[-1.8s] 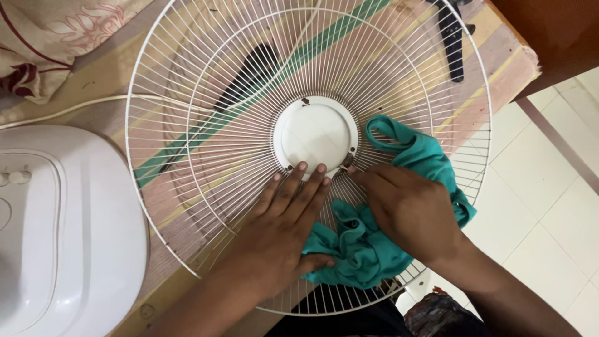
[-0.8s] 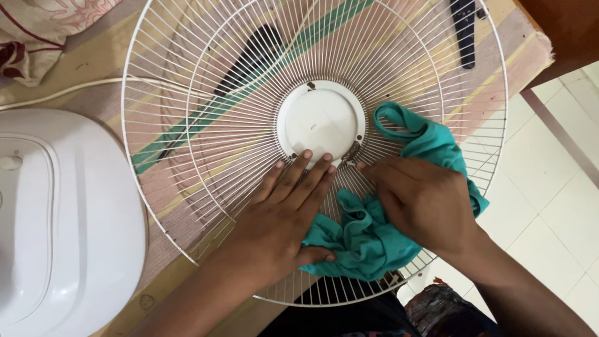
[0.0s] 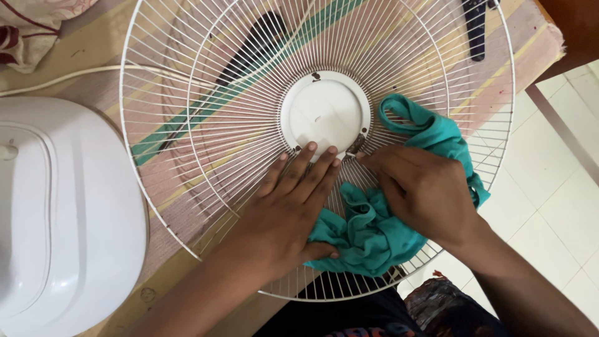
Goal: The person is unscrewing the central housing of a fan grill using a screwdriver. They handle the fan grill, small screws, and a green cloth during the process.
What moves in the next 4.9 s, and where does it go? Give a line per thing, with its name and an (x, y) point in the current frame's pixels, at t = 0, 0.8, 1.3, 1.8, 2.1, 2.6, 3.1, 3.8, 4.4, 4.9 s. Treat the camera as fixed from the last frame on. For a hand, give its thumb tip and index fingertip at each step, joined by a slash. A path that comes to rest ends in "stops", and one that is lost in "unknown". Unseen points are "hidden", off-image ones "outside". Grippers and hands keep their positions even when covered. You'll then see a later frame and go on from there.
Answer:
yellow screwdriver: (356, 156) (359, 160) (352, 162) (365, 180) (386, 172) (376, 176) (374, 178) (375, 180) (388, 168) (400, 158)
left hand: (339, 256)/(334, 163) (337, 260)/(340, 158) (331, 266)/(308, 138) (326, 266)/(298, 132) (324, 269)/(297, 136) (323, 270)/(296, 136) (324, 267)/(299, 137) (323, 266)/(297, 137) (322, 264)/(300, 135) (326, 261)/(302, 133)
right hand: (379, 169)/(366, 159) (377, 170)/(367, 159) (368, 172)/(360, 163) (357, 182)/(346, 169) (377, 176)/(363, 162) (361, 177)/(351, 167) (363, 181)/(354, 168) (361, 184)/(351, 171) (366, 176)/(351, 159) (389, 157)/(377, 130)

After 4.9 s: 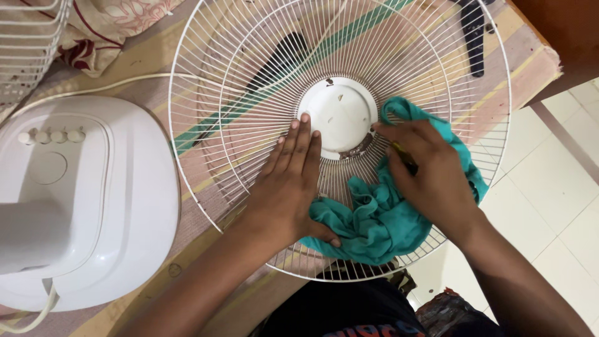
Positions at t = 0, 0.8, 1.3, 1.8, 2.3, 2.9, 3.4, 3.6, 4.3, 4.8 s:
yellow screwdriver: (400, 151) (520, 125) (524, 150) hidden hidden (484, 95) (361, 60) (357, 67) (348, 65) (359, 59)
left hand: (333, 247)/(315, 130) (332, 233)/(318, 132) (324, 226)/(310, 132) (301, 172)/(306, 139) (306, 174)/(308, 147) (327, 230)/(311, 138) (321, 230)/(306, 133) stops
right hand: (390, 151)/(379, 126) (499, 115)/(511, 121) (484, 155)/(503, 152) (493, 152)/(504, 145) (491, 145)/(497, 138) (503, 88)/(499, 57) (369, 71)/(359, 53) (365, 71)/(355, 57) (366, 72)/(357, 60) (363, 75)/(350, 62)

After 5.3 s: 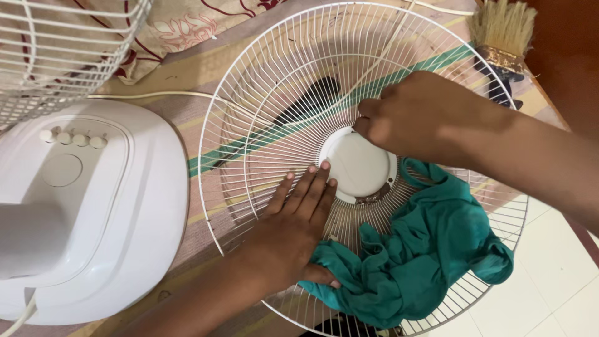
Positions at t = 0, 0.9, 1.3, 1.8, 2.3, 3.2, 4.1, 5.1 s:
yellow screwdriver: hidden hidden hidden hidden hidden (397, 127) (378, 130) (365, 131)
left hand: (334, 289)/(333, 180) (335, 285)/(333, 180) (331, 284)/(332, 179) (332, 286)/(330, 180) (333, 289)/(330, 184) (341, 283)/(339, 181) (324, 224)/(318, 202) (320, 220)/(324, 192)
right hand: (395, 129)/(360, 121) (390, 125)/(378, 122) (382, 125)/(378, 122) (385, 123)/(366, 124) (366, 116)/(374, 119) (387, 134)/(388, 120) (387, 147)/(385, 124) (395, 162)/(381, 129)

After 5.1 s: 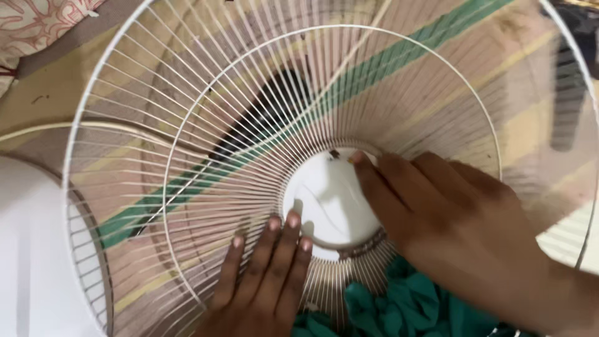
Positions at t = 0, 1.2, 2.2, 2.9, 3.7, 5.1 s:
yellow screwdriver: (353, 160) (351, 159) (430, 270) (404, 260) hidden (408, 216)
left hand: (298, 286)/(302, 241) outside/(304, 227) outside/(304, 225) outside/(307, 225) outside/(303, 226) outside
right hand: (399, 205)/(377, 160) (367, 151)/(359, 129) (423, 242)/(427, 226) (430, 238)/(441, 222) (447, 227)/(415, 212) (424, 205)/(418, 186)

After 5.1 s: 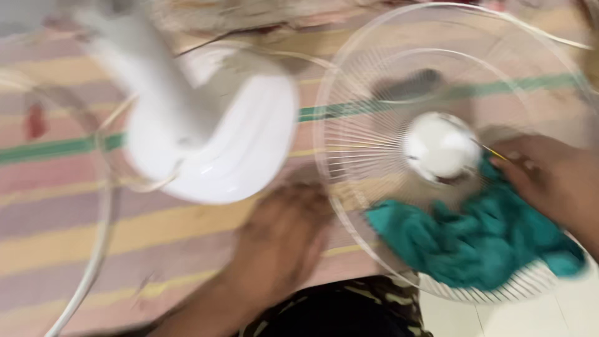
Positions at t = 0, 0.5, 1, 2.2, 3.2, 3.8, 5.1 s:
yellow screwdriver: (496, 154) (429, 130) (443, 160) stops
small red screwdriver: (36, 118) (36, 118) (73, 135) (321, 260) (527, 200) (521, 202) hidden
left hand: (323, 229)/(326, 205) (122, 191)/(111, 184) (81, 170)/(66, 178) (309, 268)/(311, 257) (421, 243)/(448, 171) (426, 237)/(448, 169) (436, 209)/(440, 168)
right hand: (500, 168)/(498, 156) (420, 138)/(425, 131) (495, 183)/(518, 164) (517, 258)/(536, 251) (510, 203)/(510, 191) (504, 206)/(506, 198) (499, 200)/(503, 187)

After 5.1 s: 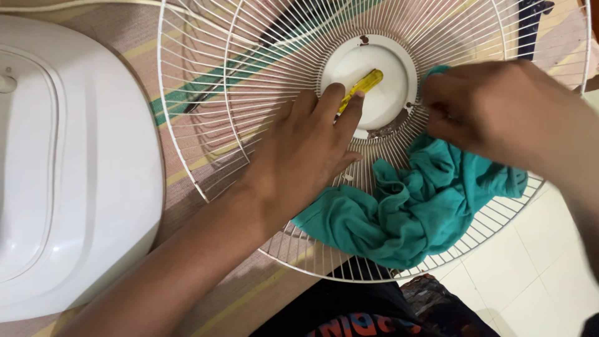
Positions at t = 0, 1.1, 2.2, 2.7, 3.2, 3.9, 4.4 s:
yellow screwdriver: (352, 95) (366, 98) (345, 77) (343, 57) (330, 34) (352, 14) (336, 33)
small red screwdriver: hidden hidden (483, 95) (444, 104) (436, 108) (400, 137) (420, 117)
left hand: (358, 160)/(354, 99) (324, 143)/(352, 112) (305, 101)/(330, 67) (302, 70)/(317, 50) (289, 60)/(293, 34) (324, 89)/(330, 26) (327, 110)/(339, 46)
right hand: (433, 121)/(436, 101) (430, 123)/(427, 103) (471, 90)/(454, 93) (436, 113)/(453, 94) (436, 119)/(442, 95) (397, 152)/(404, 138) (405, 137)/(404, 110)

